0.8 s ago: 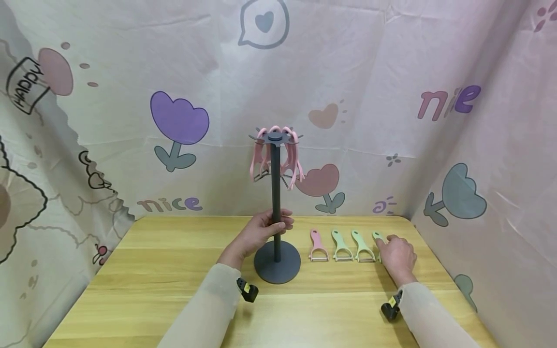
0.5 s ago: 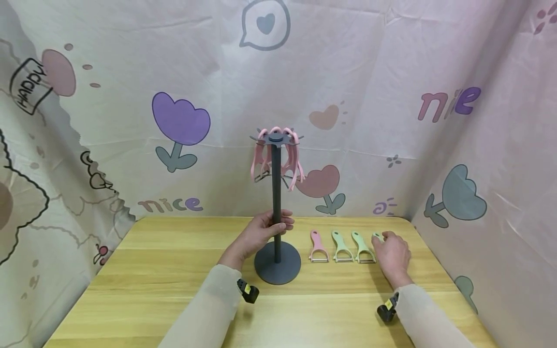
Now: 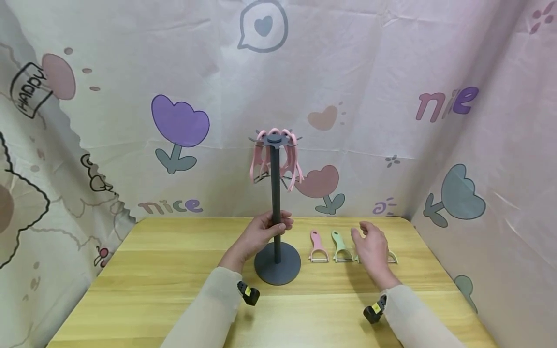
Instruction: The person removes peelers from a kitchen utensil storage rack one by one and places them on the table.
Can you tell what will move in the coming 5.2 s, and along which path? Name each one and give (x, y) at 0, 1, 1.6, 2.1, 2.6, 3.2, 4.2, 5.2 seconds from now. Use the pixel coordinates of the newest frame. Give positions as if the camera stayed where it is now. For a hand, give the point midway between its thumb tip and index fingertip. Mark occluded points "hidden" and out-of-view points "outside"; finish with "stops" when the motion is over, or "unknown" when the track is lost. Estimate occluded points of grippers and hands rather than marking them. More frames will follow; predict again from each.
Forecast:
left hand: (283, 223) (280, 236) (277, 243) (277, 246) (277, 245) (277, 245) (267, 245) (243, 215)
right hand: (354, 227) (298, 216) (272, 212) (262, 214) stops

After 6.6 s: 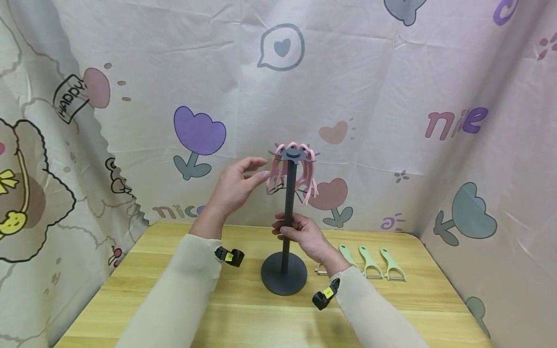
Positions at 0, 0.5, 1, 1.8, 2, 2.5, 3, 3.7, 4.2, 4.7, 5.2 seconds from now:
left hand: (262, 167) (270, 163) (275, 167) (274, 167) (273, 167) (273, 167) (272, 164) (270, 167) (267, 163) stops

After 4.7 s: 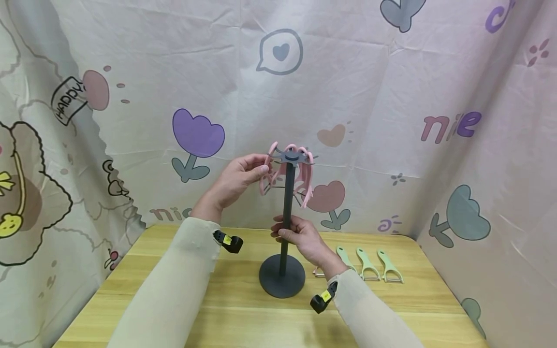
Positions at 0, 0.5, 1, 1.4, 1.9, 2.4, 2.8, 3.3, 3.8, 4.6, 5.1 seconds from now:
pink peeler: (267, 167) (265, 168) (259, 173) (255, 179) (251, 194) (244, 214) (240, 230) (246, 246) (247, 252) (247, 255) (247, 258)
left hand: (264, 165) (262, 165) (256, 172) (252, 178) (246, 194) (238, 214) (234, 233) (239, 249) (239, 254) (240, 258) (239, 260)

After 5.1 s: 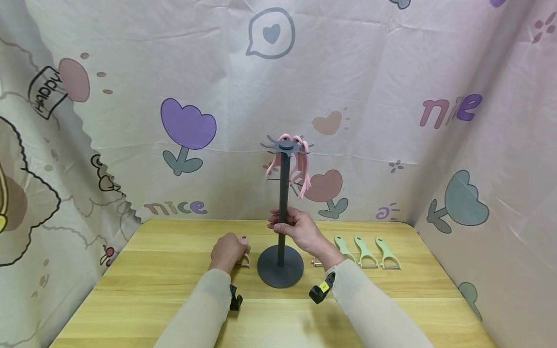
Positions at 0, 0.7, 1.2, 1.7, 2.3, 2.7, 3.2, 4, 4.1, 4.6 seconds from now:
left hand: (236, 253) (236, 252) (236, 252) (236, 253) (236, 253) (236, 253) (237, 253) (237, 253) (237, 253) (234, 235)

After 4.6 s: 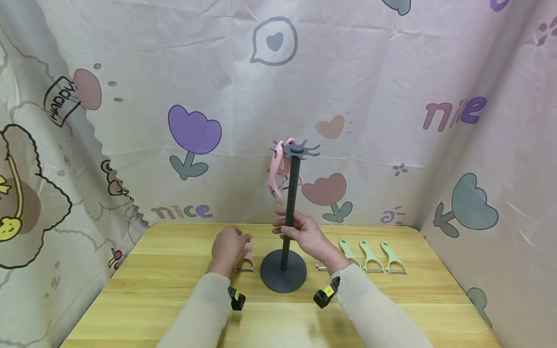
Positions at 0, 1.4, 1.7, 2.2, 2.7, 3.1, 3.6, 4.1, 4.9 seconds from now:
pink peeler: (275, 168) (276, 169) (276, 169) (276, 169) (273, 170) (272, 169) (265, 168) (254, 172) (231, 191)
left hand: (239, 238) (266, 176) (270, 175) (270, 176) (269, 174) (267, 172) (261, 172) (249, 177) (226, 195)

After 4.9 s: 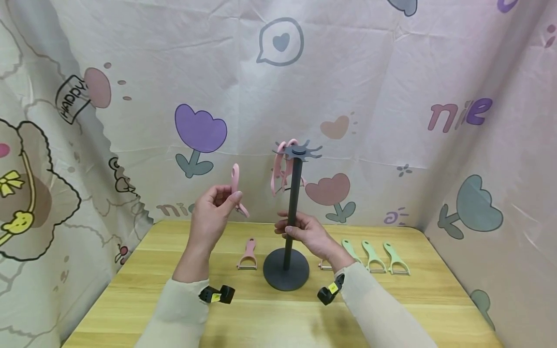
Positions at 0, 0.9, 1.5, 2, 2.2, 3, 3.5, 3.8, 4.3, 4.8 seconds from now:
pink peeler: (236, 189) (223, 215) (223, 233) (225, 243) (227, 247) stops
left hand: (231, 193) (215, 217) (216, 237) (218, 247) (219, 249) (221, 255) stops

